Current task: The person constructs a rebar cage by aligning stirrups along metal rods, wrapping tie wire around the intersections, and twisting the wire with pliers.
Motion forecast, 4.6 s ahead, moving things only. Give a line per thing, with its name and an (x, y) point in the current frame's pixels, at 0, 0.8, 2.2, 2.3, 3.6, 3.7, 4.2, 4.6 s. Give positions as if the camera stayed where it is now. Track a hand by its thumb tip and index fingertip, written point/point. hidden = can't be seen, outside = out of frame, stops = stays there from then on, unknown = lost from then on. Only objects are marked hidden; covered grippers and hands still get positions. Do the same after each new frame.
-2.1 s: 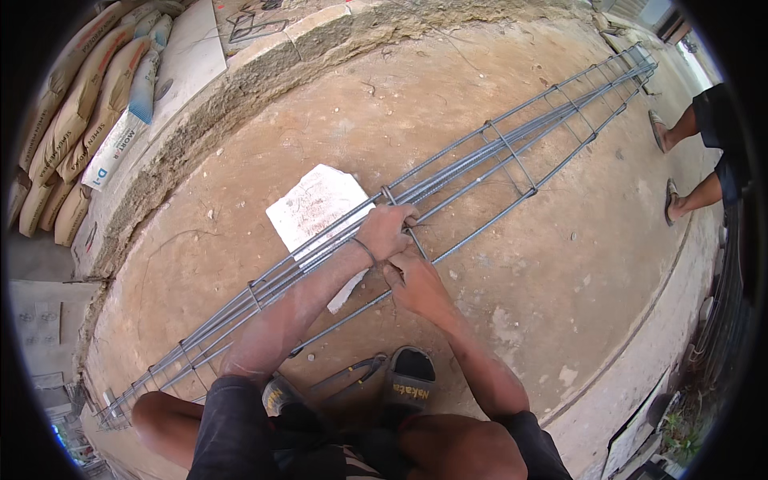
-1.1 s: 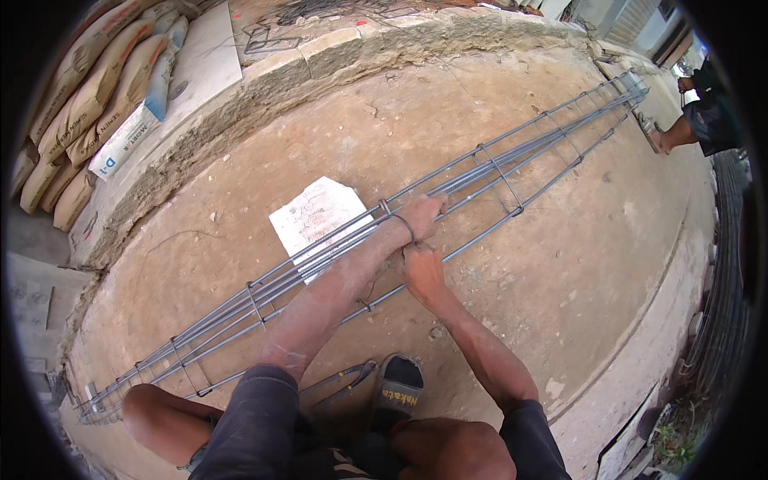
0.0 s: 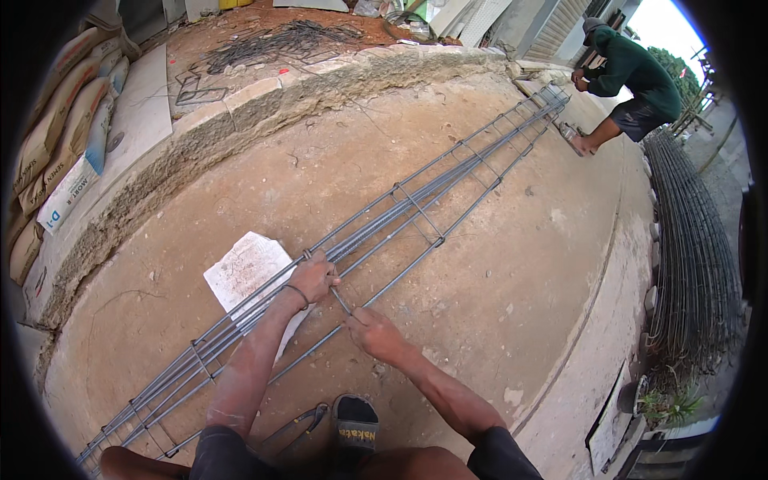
pliers with yellow bands: (298, 427) (298, 427) (308, 427) (313, 424) (364, 287) (364, 286) (353, 291) (356, 290)
thin tie wire: (343, 305) (341, 310) (380, 345) (380, 345) (361, 303) (373, 308) (384, 340) (388, 340)
left hand: (338, 281)/(330, 278) (327, 286)/(327, 278) (304, 307)/(304, 296) (310, 320)/(311, 311) (332, 297)/(338, 291) (339, 296)/(345, 289) (349, 297)/(358, 298) (357, 298)/(365, 299)
right hand: (353, 333)/(349, 321) (330, 336)/(334, 333) (332, 420)/(321, 406) (335, 423)/(325, 406) (405, 288)/(403, 263) (404, 285)/(401, 264) (389, 290)/(389, 264) (393, 290)/(397, 274)

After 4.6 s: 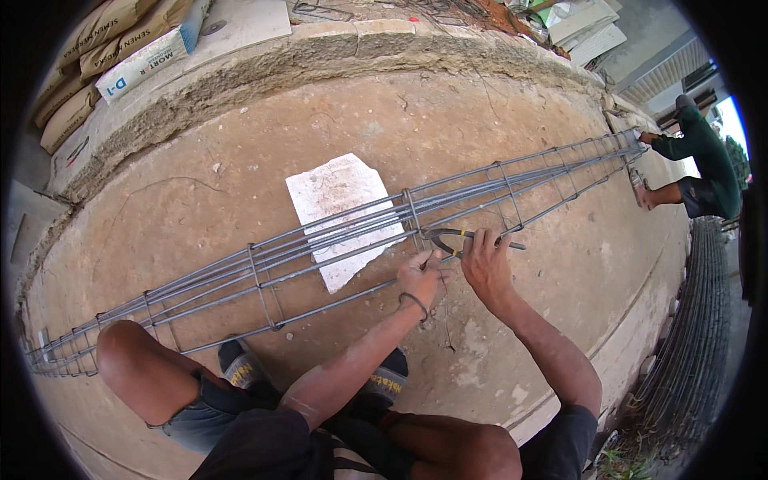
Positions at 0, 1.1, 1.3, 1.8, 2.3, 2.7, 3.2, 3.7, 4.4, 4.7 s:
pliers with yellow bands: (457, 242) (462, 252) (462, 254) (463, 236) (468, 232) (467, 239) (462, 229) (457, 232) (475, 243) (467, 231)
thin tie wire: (445, 300) (487, 261) (497, 247) (490, 229) (456, 226) (462, 234) (455, 235) (455, 241) (499, 294) (464, 283)
left hand: (438, 251)/(443, 255) (424, 248)/(440, 257) (437, 225)/(455, 228) (445, 215)/(448, 222) (444, 221)/(450, 225) (436, 217)/(441, 223) (439, 224)/(443, 206) (438, 218)/(442, 209) (451, 219)/(461, 222) (431, 211)/(432, 224)
right hand: (473, 255)/(480, 242) (473, 270)/(471, 271) (473, 274)/(466, 274) (491, 253)/(498, 236) (488, 234)/(494, 226) (491, 267)/(497, 262) (485, 238)/(488, 223) (490, 241)/(491, 232) (495, 259)/(490, 264) (461, 249)/(471, 225)

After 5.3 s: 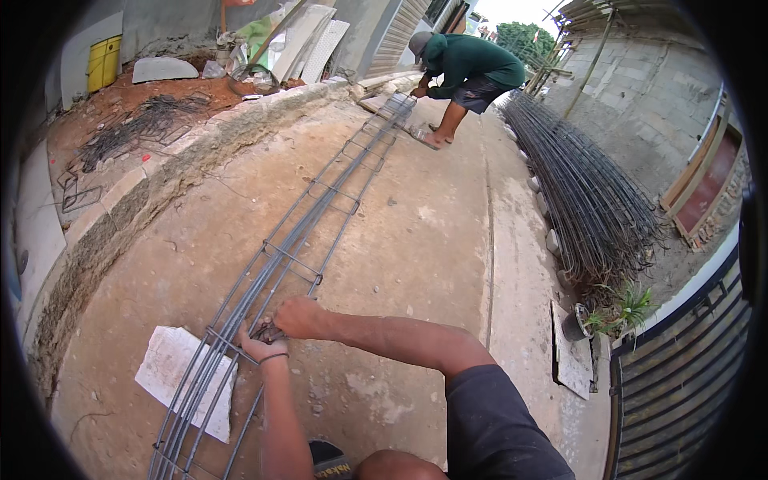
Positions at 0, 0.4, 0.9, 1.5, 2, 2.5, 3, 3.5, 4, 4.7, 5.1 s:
pliers with yellow bands: (266, 329) (286, 334) (256, 329) (259, 336) (328, 384) (351, 385) (349, 364) (371, 326) stops
thin tie wire: (270, 330) (290, 327) (287, 295) (299, 315) (286, 375) (319, 390) (204, 374) (200, 361) (252, 337) (218, 279) (186, 288)
left hand: (243, 320)/(254, 328) (243, 324)/(252, 328) (238, 324)/(243, 325) (236, 329)/(244, 326) (283, 372)/(288, 381) (323, 381)/(316, 390) (184, 349)/(205, 358) (190, 348)/(206, 353) (257, 350)/(258, 353) (200, 292)/(197, 291) (197, 286)/(204, 281)
right hand: (286, 325)/(284, 316) (298, 347)/(303, 343) (272, 323)/(269, 309) (271, 328)/(266, 315) (330, 390)/(332, 395) (346, 392)/(348, 388) (350, 372)/(344, 363) (195, 343)/(203, 341) (260, 322)/(253, 317) (217, 261)/(216, 264) (206, 281)/(191, 278)

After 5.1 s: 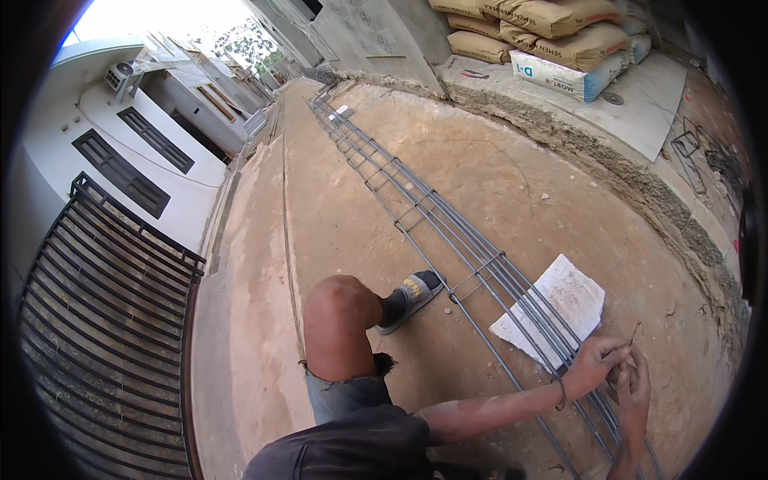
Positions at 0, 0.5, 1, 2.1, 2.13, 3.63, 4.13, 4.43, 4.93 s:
thin tie wire: (631, 342) (644, 393) (621, 461) outside outside (631, 462) (643, 447) (658, 437) (653, 417)
left hand: (629, 357)/(633, 365) (655, 374)/(657, 382) (649, 443)/(644, 451) (593, 479)/(591, 479) (595, 477)/(594, 476) (623, 451)/(628, 448) (627, 455)/(628, 450) (631, 454)/(633, 450) (642, 442)/(640, 439)
right hand: (631, 368)/(639, 349) (621, 452)/(634, 441) outside outside outside outside (632, 469)/(637, 463) (607, 478)/(613, 479) (603, 464)/(607, 471)

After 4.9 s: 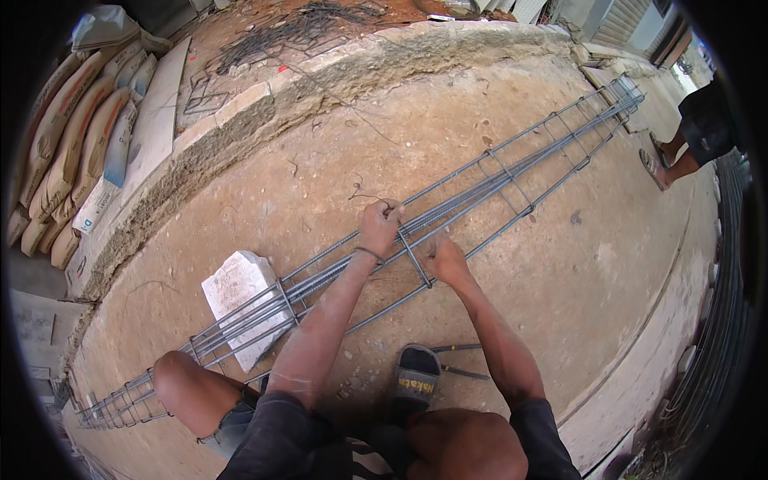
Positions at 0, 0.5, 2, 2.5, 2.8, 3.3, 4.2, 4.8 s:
thin tie wire: (378, 200) (417, 252) (417, 273) (413, 285) (406, 258) (410, 265) (415, 257) (416, 261)
left hand: (402, 211)/(398, 215) (410, 258)/(411, 252) (420, 293)/(422, 277) (392, 263)/(393, 246) (399, 265)/(399, 244) (400, 260)/(403, 244) (405, 246)/(400, 235) (403, 259)/(408, 245)
right hand: (421, 254)/(433, 246) (428, 251)/(430, 253) (413, 258)/(401, 248) (404, 252)/(403, 249) (406, 247)/(414, 245) (413, 271)/(421, 268) (428, 279)/(425, 272) (427, 282)/(424, 273)

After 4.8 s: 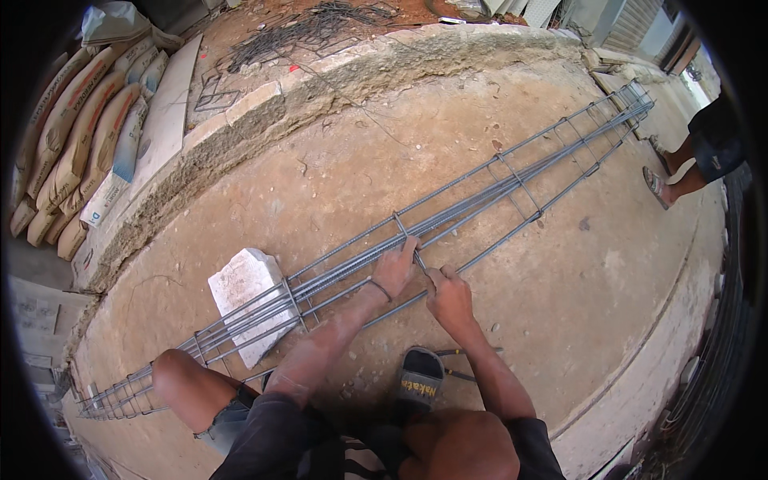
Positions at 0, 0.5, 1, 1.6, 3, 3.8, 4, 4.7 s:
thin tie wire: (422, 264) (423, 268) (426, 258) (425, 255) (419, 267) (418, 254) (415, 247) (433, 265)
left hand: (410, 262)/(415, 248) (407, 267)/(413, 253) (413, 265)/(414, 256) (412, 270)/(412, 259) (423, 247)/(429, 231) (408, 246)/(407, 249) (404, 232)/(397, 234) (431, 284)/(432, 268)
right hand: (433, 286)/(430, 276) (434, 279)/(434, 275) (435, 266)/(440, 263) (439, 260)/(445, 259) (412, 275)/(410, 269) (432, 259)/(434, 257) (431, 265)/(433, 263) (431, 254)/(439, 253)

